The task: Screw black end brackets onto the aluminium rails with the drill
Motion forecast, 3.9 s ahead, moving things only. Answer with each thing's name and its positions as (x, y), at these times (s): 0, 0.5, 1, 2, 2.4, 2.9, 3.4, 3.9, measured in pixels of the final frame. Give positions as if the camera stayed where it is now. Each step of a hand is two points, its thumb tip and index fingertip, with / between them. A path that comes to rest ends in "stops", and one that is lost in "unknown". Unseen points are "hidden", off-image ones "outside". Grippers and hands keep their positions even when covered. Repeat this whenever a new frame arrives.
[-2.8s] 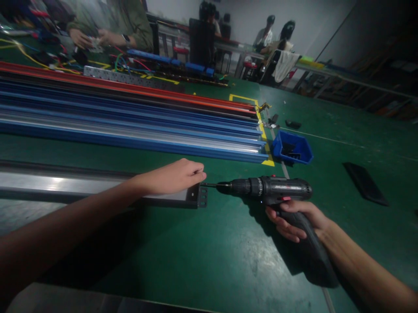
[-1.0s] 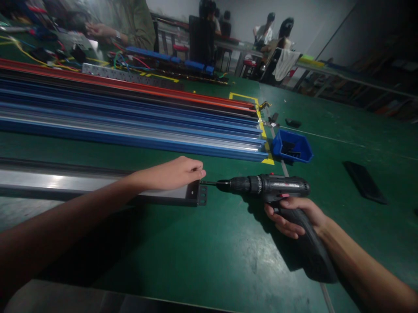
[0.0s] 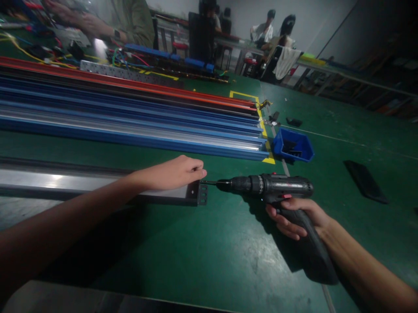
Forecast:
left hand: (208, 173)/(192, 180) (208, 173)/(191, 180) (208, 172)/(192, 179) (208, 172)/(192, 179) (207, 173)/(193, 180) (198, 182)/(198, 182) (200, 177)/(193, 183) (201, 177)/(188, 184)

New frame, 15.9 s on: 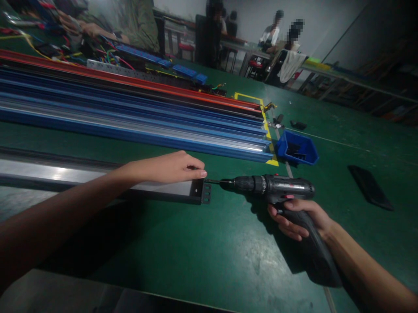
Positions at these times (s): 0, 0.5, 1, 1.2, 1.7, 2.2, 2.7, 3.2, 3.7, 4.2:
black cordless drill: (282, 188) (282, 187) (283, 187) (282, 187) (283, 188) (282, 189) (283, 188) (282, 188) (283, 187) (277, 178)
right hand: (284, 205)/(273, 212) (284, 204)/(273, 213) (284, 204)/(273, 212) (283, 204)/(273, 213) (284, 205)/(276, 215) (284, 205)/(276, 215) (284, 206)/(276, 215) (283, 204)/(274, 214) (287, 205)/(274, 214) (280, 193)/(266, 201)

